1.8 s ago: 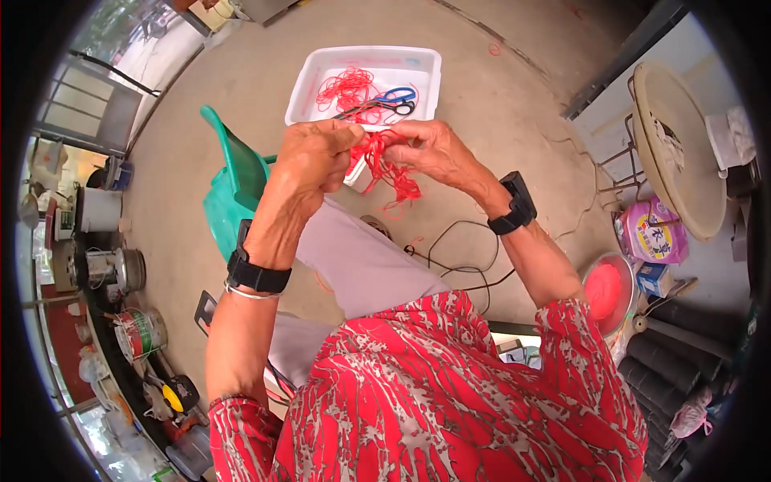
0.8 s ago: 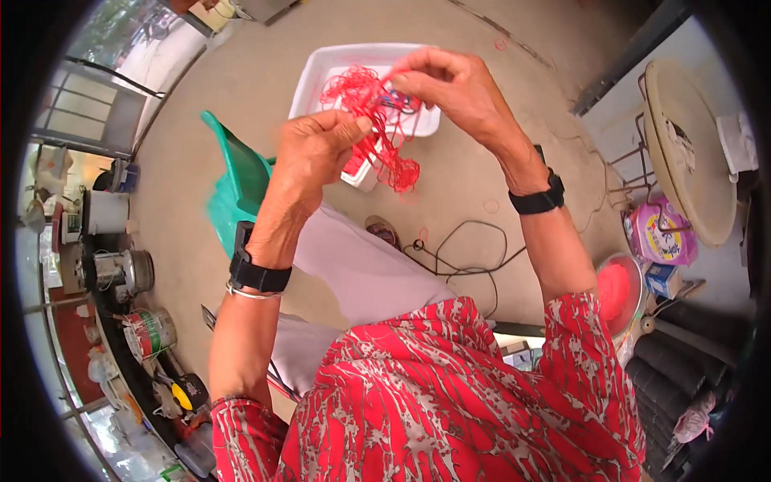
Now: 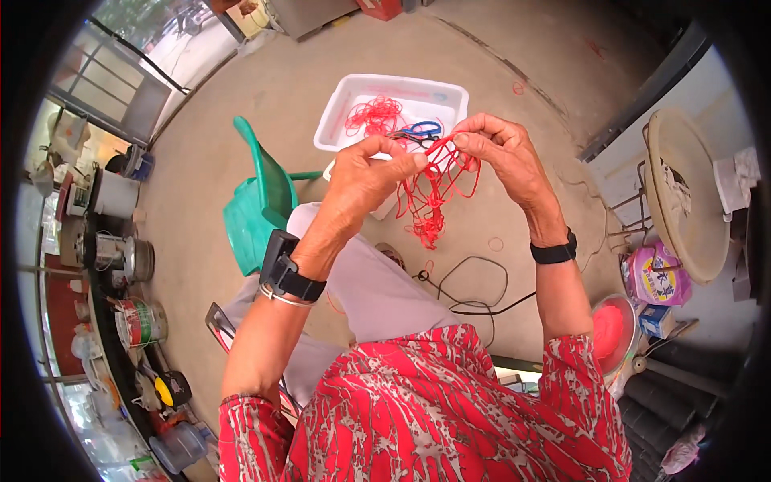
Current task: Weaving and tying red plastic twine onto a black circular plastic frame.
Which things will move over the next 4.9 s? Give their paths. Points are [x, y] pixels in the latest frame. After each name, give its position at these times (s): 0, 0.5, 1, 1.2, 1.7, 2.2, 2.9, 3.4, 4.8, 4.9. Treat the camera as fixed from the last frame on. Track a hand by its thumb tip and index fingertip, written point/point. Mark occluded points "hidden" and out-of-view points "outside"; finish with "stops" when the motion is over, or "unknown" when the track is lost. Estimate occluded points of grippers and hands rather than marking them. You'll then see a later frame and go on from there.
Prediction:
tangled bundle of red plastic twine: [434, 187] [426, 198] [425, 209] [428, 208] [423, 213] [427, 209] [431, 214] [433, 215] [455, 210] [455, 211]
left hand: [416, 155]/[407, 163] [403, 168]/[402, 172] [416, 168]/[413, 171] [419, 164]/[415, 165] [421, 167]/[419, 171] [420, 167]/[421, 169] [415, 167]/[417, 172] [425, 174]/[425, 179] [413, 172]/[414, 178] [417, 182]/[421, 184]
right hand: [460, 138]/[455, 138] [470, 176]/[464, 184] [435, 173]/[428, 167] [439, 160]/[431, 167] [436, 185]/[428, 181] [437, 186]/[434, 178] [442, 183]/[437, 179] [454, 195]/[449, 191] [478, 180]/[463, 180] [479, 179]/[465, 180]

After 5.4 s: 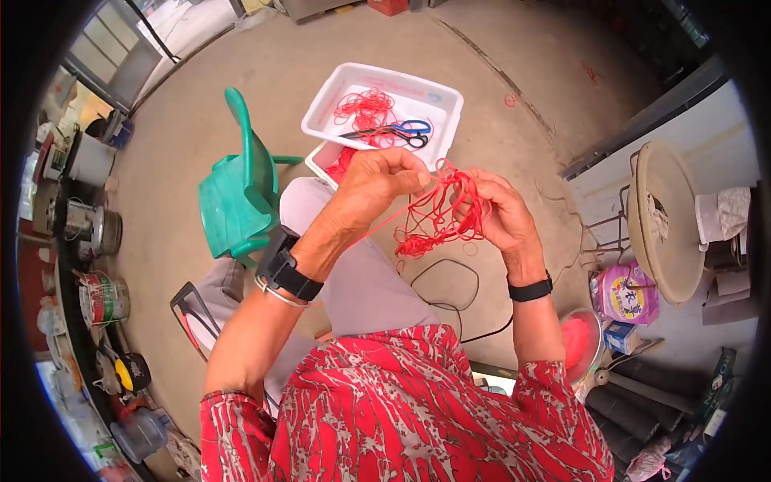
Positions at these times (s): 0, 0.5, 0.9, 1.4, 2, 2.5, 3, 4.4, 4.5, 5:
tangled bundle of red plastic twine: [448, 208] [450, 207] [459, 199] [457, 196] [459, 190] [465, 189] [461, 170] [468, 189] [466, 190] [464, 195]
left hand: [428, 178]/[430, 178] [404, 163]/[405, 159] [338, 151]/[339, 149] [298, 119]/[309, 115] [277, 116]/[280, 124] [304, 156]/[301, 165] [296, 164]/[295, 181] [432, 179]/[428, 160] [446, 178]/[441, 166] [385, 147]/[388, 158]
right hand: [480, 182]/[462, 181] [481, 176]/[466, 177] [495, 162]/[478, 163] [492, 157]/[481, 160] [502, 145]/[492, 148] [507, 143]/[496, 142] [508, 129]/[497, 127] [514, 139]/[505, 136] [513, 140]/[503, 139] [509, 153]/[500, 153]

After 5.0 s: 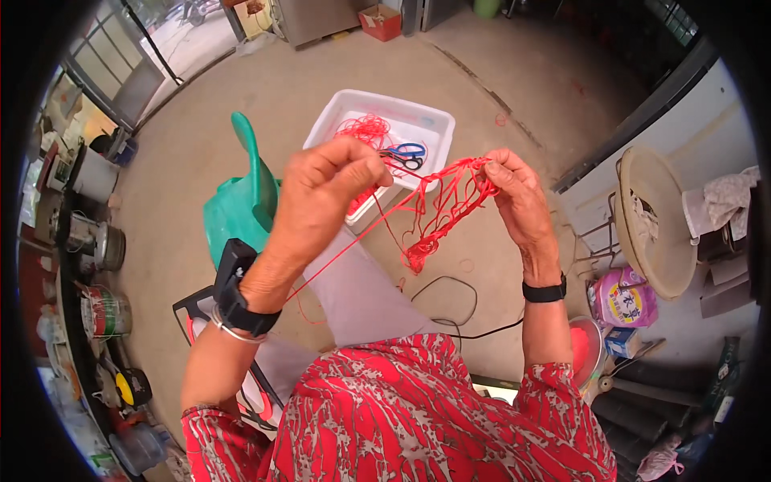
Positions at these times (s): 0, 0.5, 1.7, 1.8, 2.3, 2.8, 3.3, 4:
tangled bundle of red plastic twine: [451, 205] [450, 213] [460, 214] [461, 214] [452, 217] [452, 220] [449, 226] [451, 234]
left hand: [378, 163]/[381, 173] [189, 98]/[210, 99] [333, 173]/[339, 163] [358, 182]/[365, 173] [435, 203]/[442, 206] [444, 189]/[437, 193] [485, 177]/[483, 187] [495, 184]/[492, 189]
right hand: [491, 165]/[484, 166] [492, 177]/[485, 178] [494, 175]/[487, 175] [496, 176]/[489, 176] [494, 178]/[486, 178] [484, 187]/[478, 186] [478, 188]/[473, 187] [492, 195]/[476, 190]

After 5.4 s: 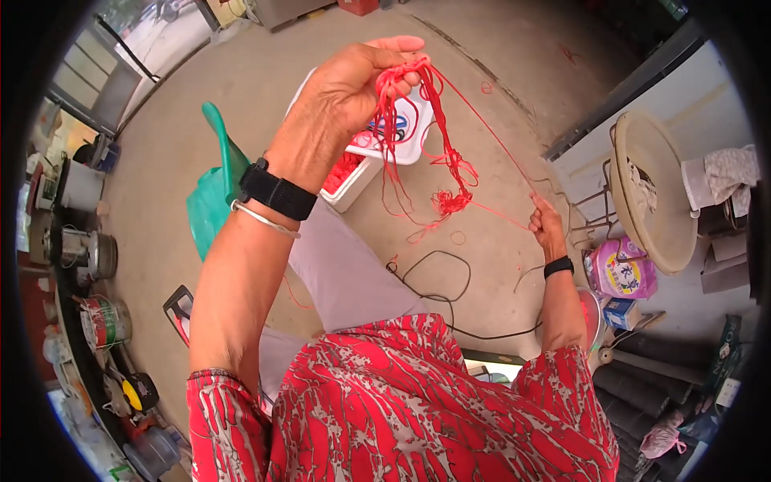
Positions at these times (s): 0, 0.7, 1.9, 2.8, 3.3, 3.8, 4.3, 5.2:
tangled bundle of red plastic twine: [428, 133] [420, 163] [434, 202] [449, 208] [447, 208] [437, 204] [449, 208] [409, 162]
left hand: [405, 53]/[418, 46] [417, 81]/[427, 75] [441, 142]/[454, 130] [434, 189]/[444, 192] [400, 196]/[412, 196] [456, 155]/[456, 157] [473, 163]/[477, 132] [405, 109]/[399, 127]
right hand: [535, 195]/[531, 194] [531, 261]/[529, 262] [469, 177]/[471, 169] [481, 165]/[476, 161] [479, 167]/[474, 161] [464, 170]/[464, 164] [479, 172]/[470, 162] [521, 261]/[513, 265]

